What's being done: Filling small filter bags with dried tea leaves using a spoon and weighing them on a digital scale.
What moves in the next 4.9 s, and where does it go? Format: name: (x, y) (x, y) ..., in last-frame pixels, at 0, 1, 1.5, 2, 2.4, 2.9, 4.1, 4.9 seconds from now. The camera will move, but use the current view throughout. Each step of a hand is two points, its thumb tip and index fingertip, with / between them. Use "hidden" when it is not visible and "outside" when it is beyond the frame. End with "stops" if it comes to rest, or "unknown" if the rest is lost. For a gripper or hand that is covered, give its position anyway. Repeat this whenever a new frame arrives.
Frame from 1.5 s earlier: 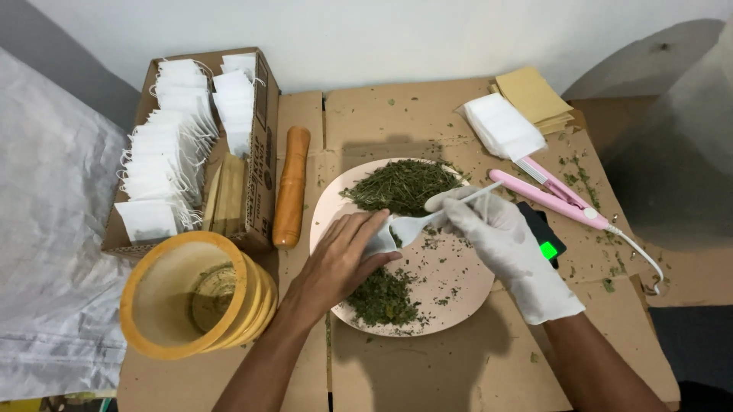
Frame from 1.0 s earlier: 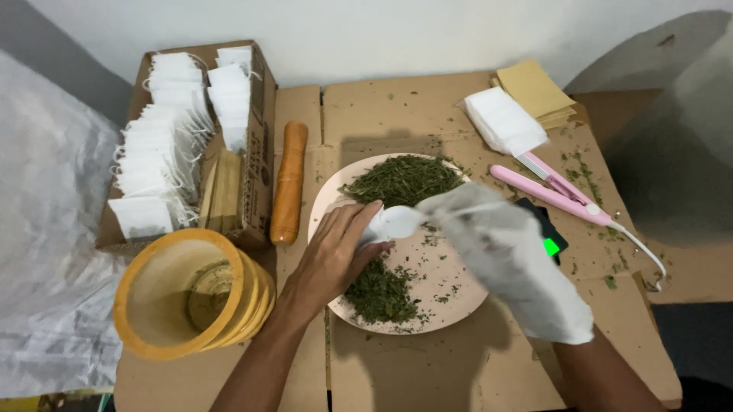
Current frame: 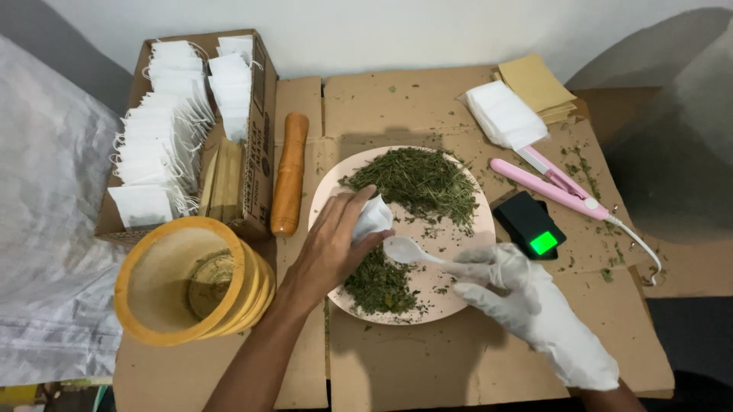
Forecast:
white plastic spoon: (428, 259) (414, 257) stops
white filter bag with tea leaves: (373, 217) (392, 215) (403, 212) (405, 219) (399, 219) (403, 217) (388, 230) (391, 228)
left hand: (389, 237)/(372, 188) (376, 218)/(373, 211) (385, 228)/(382, 211) (390, 235)/(386, 222) (381, 227)/(382, 226) (375, 218)/(383, 206) (374, 219)/(381, 224) (379, 223)/(383, 221)
right hand: (457, 290)/(448, 270) (377, 236)/(384, 216) (378, 241)/(380, 228) (387, 234)/(390, 219) (388, 227)/(390, 209) (400, 225)/(405, 207) (398, 230)/(405, 219) (395, 229)/(401, 217)

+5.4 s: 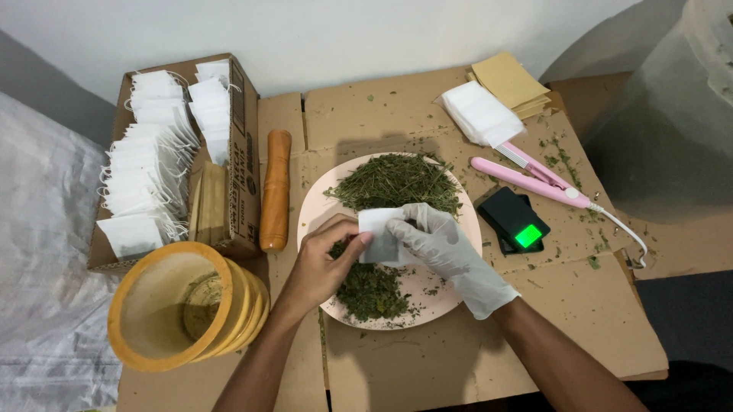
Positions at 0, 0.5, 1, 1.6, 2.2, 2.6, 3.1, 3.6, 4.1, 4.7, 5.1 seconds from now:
white filter bag with tea leaves: (380, 233) (378, 229) (386, 224) (389, 224) (371, 223) (370, 223) (373, 222) (372, 225) (372, 229) (297, 144) (212, 113)
left hand: (366, 240)/(371, 240) (362, 232)/(368, 235) (365, 236)/(368, 234) (373, 244)/(372, 238) (364, 245)/(352, 249) (368, 248)/(355, 256) (367, 247)/(357, 250) (372, 244)/(364, 250) (372, 241)/(361, 244) (292, 194)/(289, 180) (195, 140)/(197, 116)
right hand: (391, 227)/(394, 221) (390, 232)/(397, 223) (355, 244)/(368, 229) (364, 252)/(374, 234) (368, 252)/(373, 234) (374, 243)/(380, 226) (380, 236)/(383, 227) (384, 236)/(390, 230) (383, 231)/(382, 213) (314, 144)/(325, 142) (224, 108)/(247, 102)

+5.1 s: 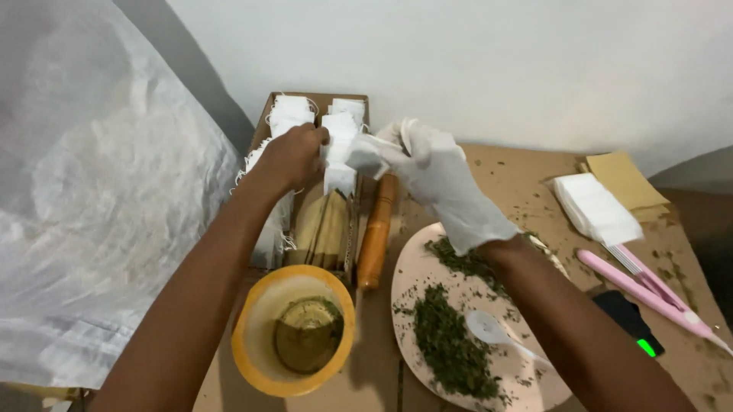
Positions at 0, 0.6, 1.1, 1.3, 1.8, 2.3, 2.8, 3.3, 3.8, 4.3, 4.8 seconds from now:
white filter bag with tea leaves: (366, 153) (350, 131) (334, 171) (330, 171) (333, 171) (346, 159) (345, 159) (344, 159) (342, 170) stops
left hand: (317, 163)/(325, 143) (328, 151)/(325, 146) (329, 150)/(328, 149) (325, 152)/(331, 146) (330, 198)/(340, 135) (327, 173)/(338, 129) (330, 182)/(331, 116) (334, 189)/(330, 114) (432, 253)/(432, 201) (562, 272)/(570, 245) (584, 244)/(608, 217)
right hand: (372, 149)/(391, 148) (368, 120)/(374, 118) (334, 168)/(343, 163) (345, 170)/(348, 171) (340, 167)/(342, 166) (351, 144)/(348, 127) (342, 130)/(354, 119) (350, 124)/(357, 117) (433, 221)/(438, 193) (614, 267)/(617, 260) (585, 260)/(617, 237)

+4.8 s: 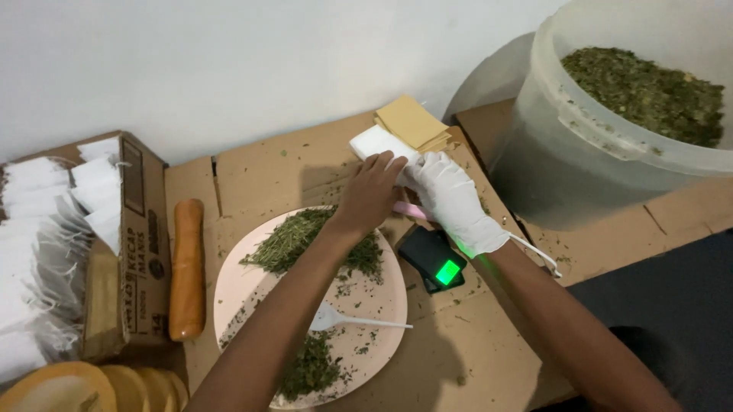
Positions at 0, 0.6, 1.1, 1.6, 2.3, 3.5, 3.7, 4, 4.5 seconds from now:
empty white filter bag: hidden (391, 150) (418, 169) (432, 144) (473, 159) (397, 209) (343, 237) (320, 274) (312, 306)
left hand: (399, 191)/(404, 161) (398, 188)/(405, 167) (406, 187)/(407, 167) (431, 179)/(419, 169) (432, 182)/(424, 175) (399, 208)/(387, 198) (335, 234)/(331, 229) (311, 273)/(303, 251) (323, 290)/(318, 276)
right hand: (396, 208)/(410, 177) (414, 183)/(420, 181) (443, 162)/(441, 158) (454, 161)/(454, 162) (474, 183)/(479, 169) (390, 235)/(392, 216) (349, 267)/(351, 246) (334, 276)/(336, 265) (325, 294)/(325, 288)

